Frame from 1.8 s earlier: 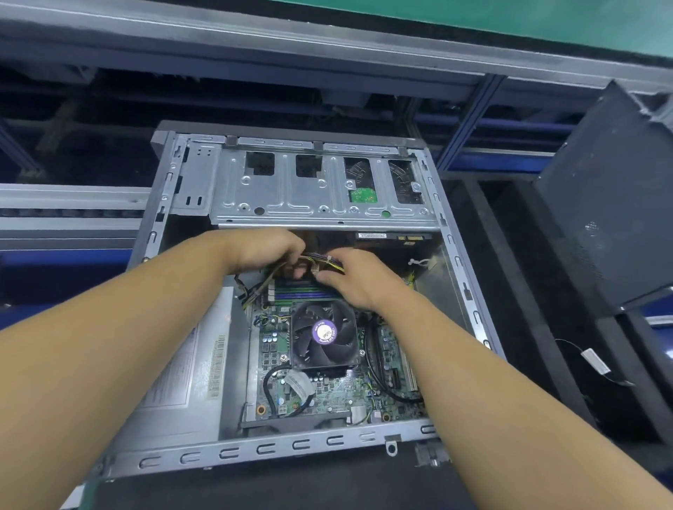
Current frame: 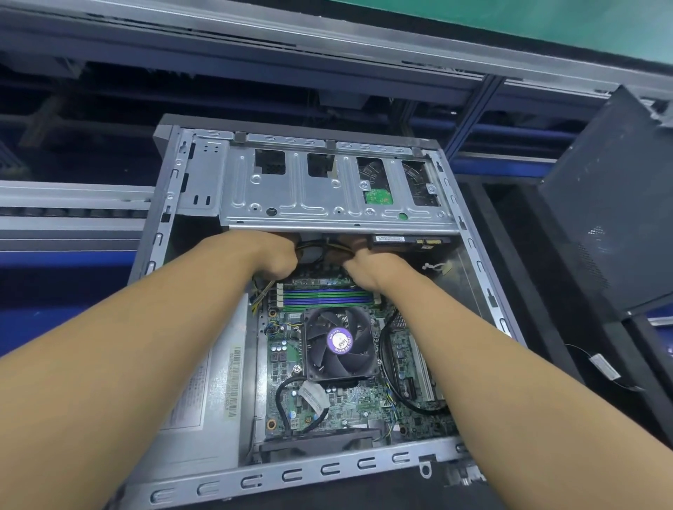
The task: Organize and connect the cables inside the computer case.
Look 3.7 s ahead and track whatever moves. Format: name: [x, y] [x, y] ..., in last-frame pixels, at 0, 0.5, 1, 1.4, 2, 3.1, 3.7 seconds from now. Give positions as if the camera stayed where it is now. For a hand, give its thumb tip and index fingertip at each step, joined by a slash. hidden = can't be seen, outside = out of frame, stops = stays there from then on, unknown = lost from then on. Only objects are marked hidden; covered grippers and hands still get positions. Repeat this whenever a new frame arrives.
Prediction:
yellow and black power cable bundle: [319, 246] [319, 250] [318, 251] [328, 255] [341, 247] [335, 247] [334, 247]
right hand: [350, 254]/[358, 263] [343, 259]/[359, 248] [340, 261]/[353, 263] [354, 264]/[367, 285] [373, 258]/[374, 274] [371, 259]/[372, 285] [392, 268]/[383, 240]

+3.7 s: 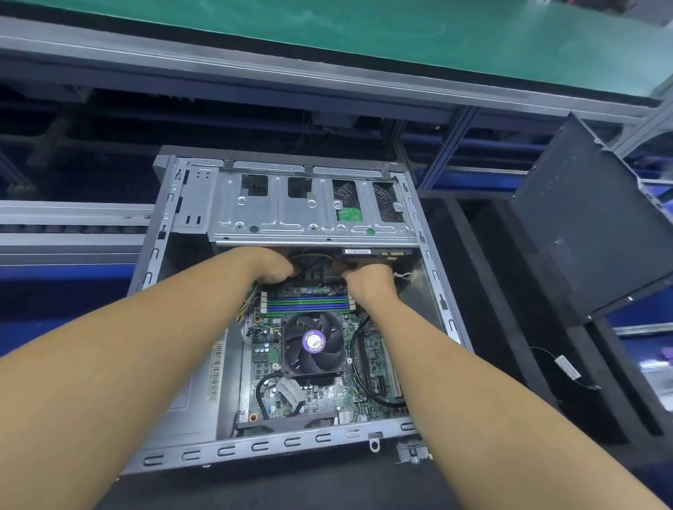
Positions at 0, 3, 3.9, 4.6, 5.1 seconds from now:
yellow and black power cable bundle: [313, 259] [320, 262] [283, 266] stops
black SATA cable with white label: hidden hidden [662, 428] [556, 373] [630, 338]
thin black cable with metal bracket: [567, 367] [567, 367] [567, 367] [506, 368] [547, 341]
left hand: [292, 271]/[284, 276] [314, 274]/[296, 285] [489, 321]/[512, 308] [558, 345]/[537, 341] [577, 329]/[558, 304]
right hand: [368, 278]/[361, 252] [344, 275]/[349, 282] [517, 341]/[490, 298] [561, 397]/[551, 374] [617, 312]/[603, 298]

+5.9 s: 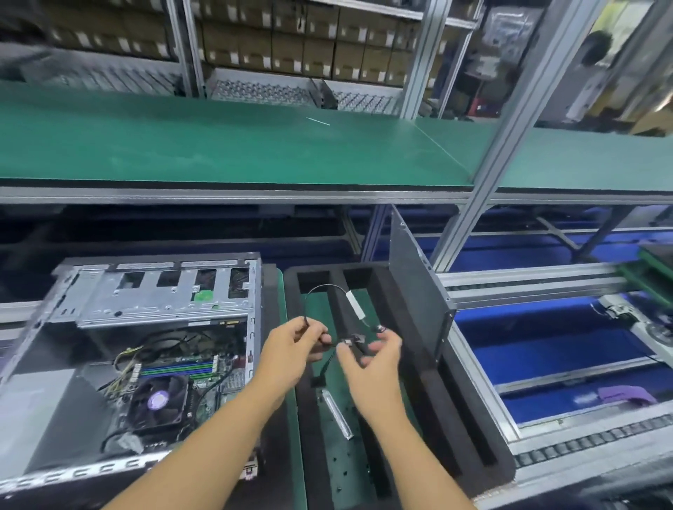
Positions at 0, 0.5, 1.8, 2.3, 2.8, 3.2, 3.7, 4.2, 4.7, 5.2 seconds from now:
black SATA cable with white label: [342, 342] [303, 346] [126, 338] [82, 376] [95, 402] [141, 400] [121, 388] [165, 374] [177, 369] [168, 378]
thin black cable with metal bracket: [328, 363] [336, 380] hidden hidden [314, 382] stops
left hand: [320, 328]/[328, 336] [309, 323]/[321, 325] [148, 367]/[170, 369] [126, 358]/[150, 354] [100, 376]/[115, 377] [135, 375]/[140, 383] [129, 368]/[144, 359] [159, 368]/[173, 344] [173, 352]/[183, 342] [167, 351]/[176, 357]
right hand: [338, 345]/[372, 329] [386, 352]/[407, 338] [215, 295]/[189, 298] [179, 303]/[152, 288] [199, 331]/[180, 343] [222, 365]/[211, 361] [200, 350]/[183, 357] [221, 350]/[207, 356] [226, 338]/[212, 338] [229, 335]/[215, 340]

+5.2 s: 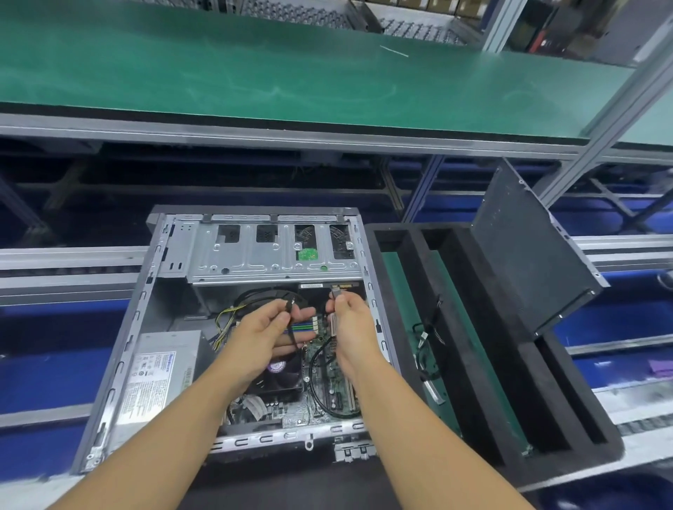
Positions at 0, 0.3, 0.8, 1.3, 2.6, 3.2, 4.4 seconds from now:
black SATA cable with white label: [308, 347] [310, 349] [289, 331] [273, 315] [304, 306] [298, 334] [302, 335]
left hand: [286, 314]/[297, 321] [288, 315]/[298, 323] [258, 300]/[272, 298] [273, 311]/[282, 305] [297, 328]/[306, 302] [257, 299]/[262, 289] [286, 309]/[276, 309]
right hand: [340, 299]/[329, 304] [340, 300]/[329, 301] [308, 302]/[309, 291] [266, 339]/[274, 316] [308, 307]/[308, 304] [331, 298]/[331, 298] [332, 294]/[326, 303]

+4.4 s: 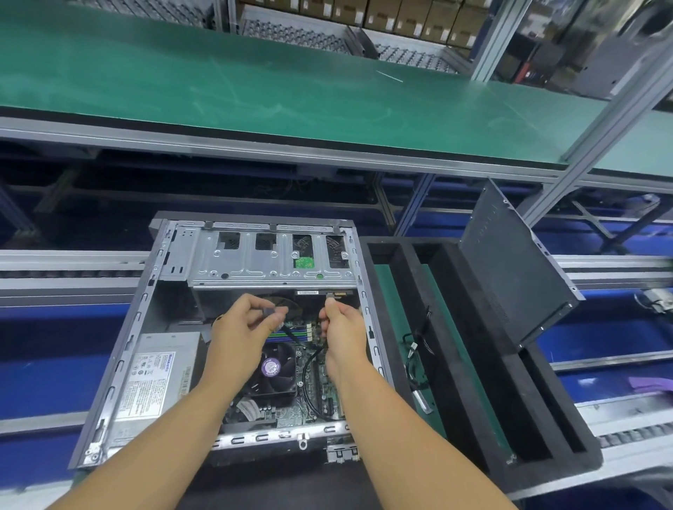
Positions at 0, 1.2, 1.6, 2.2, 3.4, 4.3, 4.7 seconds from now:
black SATA cable with white label: [298, 340] [298, 334] [320, 344] [323, 355] [336, 337] [336, 326] [345, 333]
left hand: [283, 313]/[273, 314] [290, 322]/[279, 332] [278, 323]/[279, 334] [300, 361]/[298, 375] [318, 328]/[322, 323] [330, 354]/[315, 337] [314, 336]/[300, 341]
right hand: [327, 301]/[321, 310] [296, 341]/[293, 334] [333, 378]/[352, 326] [337, 331]/[327, 331] [325, 357]/[325, 328] [341, 331]/[345, 332] unknown

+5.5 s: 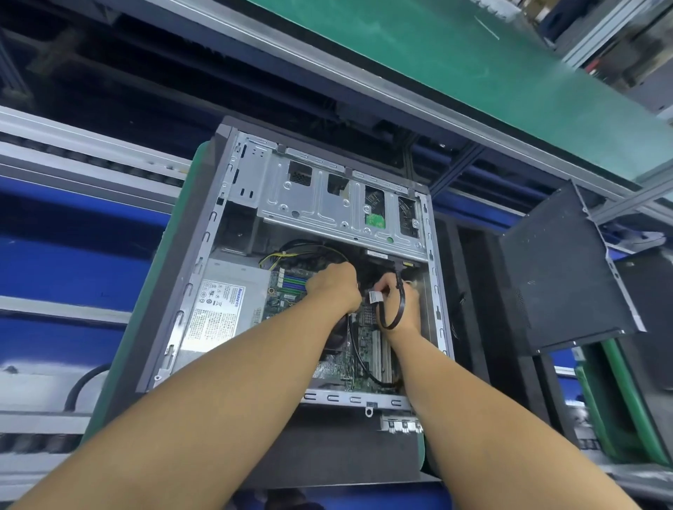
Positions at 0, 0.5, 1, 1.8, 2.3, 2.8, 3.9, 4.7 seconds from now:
black SATA cable with white label: [397, 309] [394, 311] [397, 312] [396, 313] [392, 304] [390, 305] [395, 286] [369, 303]
left hand: [347, 296]/[348, 288] [348, 295]/[346, 290] [349, 296]/[349, 288] [349, 299]/[349, 288] [349, 298]/[348, 290] [346, 300]/[347, 291] [367, 332]/[368, 334] [381, 271]/[387, 287]
right hand: [383, 297]/[374, 296] [384, 299]/[378, 295] [384, 303]/[376, 300] [386, 301]/[373, 298] [383, 289]/[376, 293] [385, 294]/[375, 292] [394, 325]/[392, 309] [471, 308]/[460, 310]

